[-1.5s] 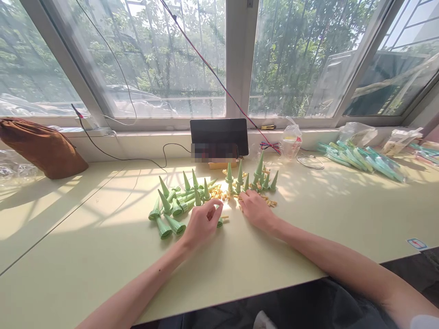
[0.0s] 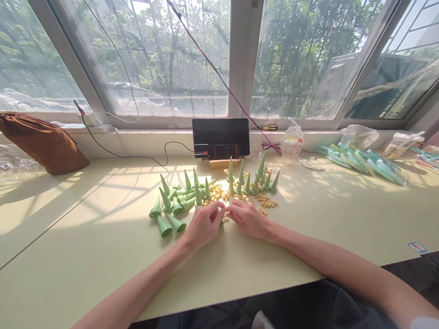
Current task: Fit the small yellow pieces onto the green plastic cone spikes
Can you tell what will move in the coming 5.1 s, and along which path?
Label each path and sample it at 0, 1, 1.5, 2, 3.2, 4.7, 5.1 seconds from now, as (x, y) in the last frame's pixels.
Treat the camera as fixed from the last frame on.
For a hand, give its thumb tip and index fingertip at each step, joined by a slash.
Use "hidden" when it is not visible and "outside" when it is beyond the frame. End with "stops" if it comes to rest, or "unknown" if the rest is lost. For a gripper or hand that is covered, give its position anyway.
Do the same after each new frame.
right hand: (230, 214)/(226, 216) (229, 220)/(228, 226) (230, 221)/(223, 224) (230, 220)/(223, 224) (235, 209)/(229, 209) (234, 206)/(230, 206) (233, 206)/(229, 206)

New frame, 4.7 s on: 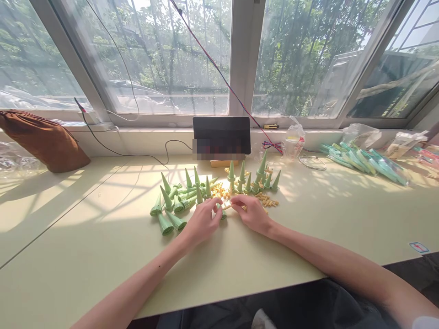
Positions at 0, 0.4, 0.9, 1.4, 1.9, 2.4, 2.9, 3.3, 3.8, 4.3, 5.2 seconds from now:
green plastic cone spike: (221, 213) (222, 213) (221, 201) (219, 206) (219, 206) (221, 208) (221, 210) stops
left hand: (222, 208)/(225, 207) (224, 209)/(225, 205) (223, 208)/(221, 194) (226, 211)/(225, 212) (227, 208)/(227, 210) (228, 211)/(228, 198) (227, 211)/(229, 210) (224, 209)/(226, 193) (225, 208)/(226, 192) (226, 208)/(224, 196) (226, 210)/(227, 198)
right hand: (235, 205)/(230, 205) (233, 205)/(230, 204) (230, 208)/(228, 204) (229, 211)/(226, 206) (229, 211)/(225, 210) (229, 211)/(229, 218) (229, 213)/(230, 221) (228, 212)/(228, 218) (228, 211)/(230, 220) (228, 215)/(226, 217) (227, 216)/(227, 221)

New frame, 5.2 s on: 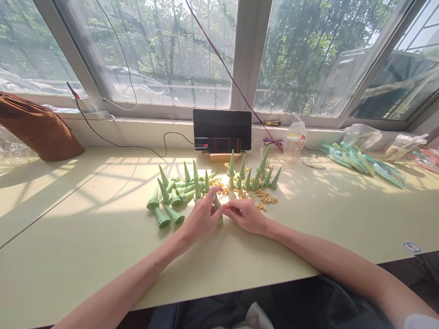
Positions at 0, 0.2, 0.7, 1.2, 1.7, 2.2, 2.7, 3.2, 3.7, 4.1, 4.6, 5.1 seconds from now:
right hand: (225, 212)/(224, 216) (226, 212)/(225, 216) (227, 213)/(227, 217) (226, 216)/(230, 219) (226, 217)/(229, 219) (226, 217)/(228, 219) (226, 218)/(228, 220) (225, 218)/(229, 220) (227, 212)/(226, 212) (226, 209)/(228, 217) (227, 211)/(236, 220) (226, 212)/(229, 216)

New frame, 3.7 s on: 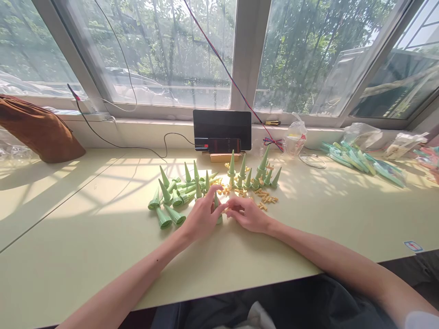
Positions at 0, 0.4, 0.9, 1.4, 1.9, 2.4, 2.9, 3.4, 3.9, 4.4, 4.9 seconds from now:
right hand: (228, 212)/(226, 212) (227, 209)/(229, 217) (227, 211)/(237, 220) (227, 212)/(230, 216) (226, 212)/(232, 217) (226, 211)/(237, 220) stops

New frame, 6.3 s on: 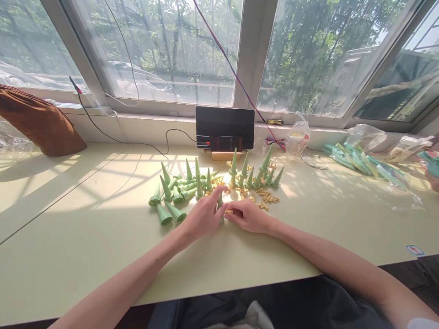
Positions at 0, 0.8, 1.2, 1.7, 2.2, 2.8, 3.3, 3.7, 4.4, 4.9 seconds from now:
right hand: (228, 216)/(231, 220) (228, 211)/(240, 220) (227, 214)/(238, 218) (227, 214)/(235, 218) (227, 214)/(241, 219) (227, 214)/(241, 220) (228, 214)/(241, 220) (228, 214)/(241, 220) (228, 215)/(241, 221) (228, 214)/(236, 222)

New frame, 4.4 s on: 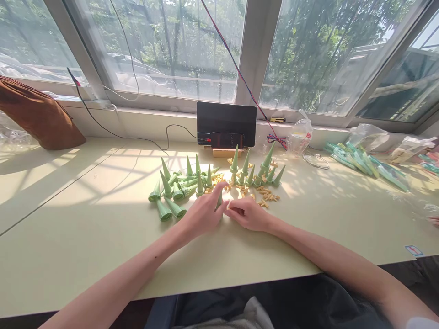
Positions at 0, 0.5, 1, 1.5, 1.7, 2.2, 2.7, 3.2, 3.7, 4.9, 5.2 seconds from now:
green plastic cone spike: (220, 202) (221, 202) (222, 204) (222, 203) (221, 202) (220, 203) (220, 201) (223, 195) (223, 189) (235, 195) (234, 195)
small yellow plastic piece: (226, 208) (228, 209) (228, 209) (227, 209) (227, 209) (226, 209) (227, 206) (229, 199) (237, 189) stops
left hand: (225, 202)/(228, 188) (226, 204)/(230, 189) (226, 205)/(231, 190) (225, 204)/(230, 189) (225, 202)/(230, 190) (225, 199)/(228, 190) (225, 199)/(226, 185) (226, 195)/(222, 180) (226, 199)/(224, 187) (232, 214)/(232, 223) (233, 215)/(231, 226)
right hand: (228, 212)/(240, 218) (228, 212)/(236, 220) (228, 212)/(238, 220) (228, 212)/(238, 219) (228, 211)/(240, 218) (229, 210)/(242, 216) (228, 209)/(240, 215) (231, 202)/(240, 212) (242, 187)/(238, 198) (237, 190)/(241, 197) (234, 192)/(237, 196)

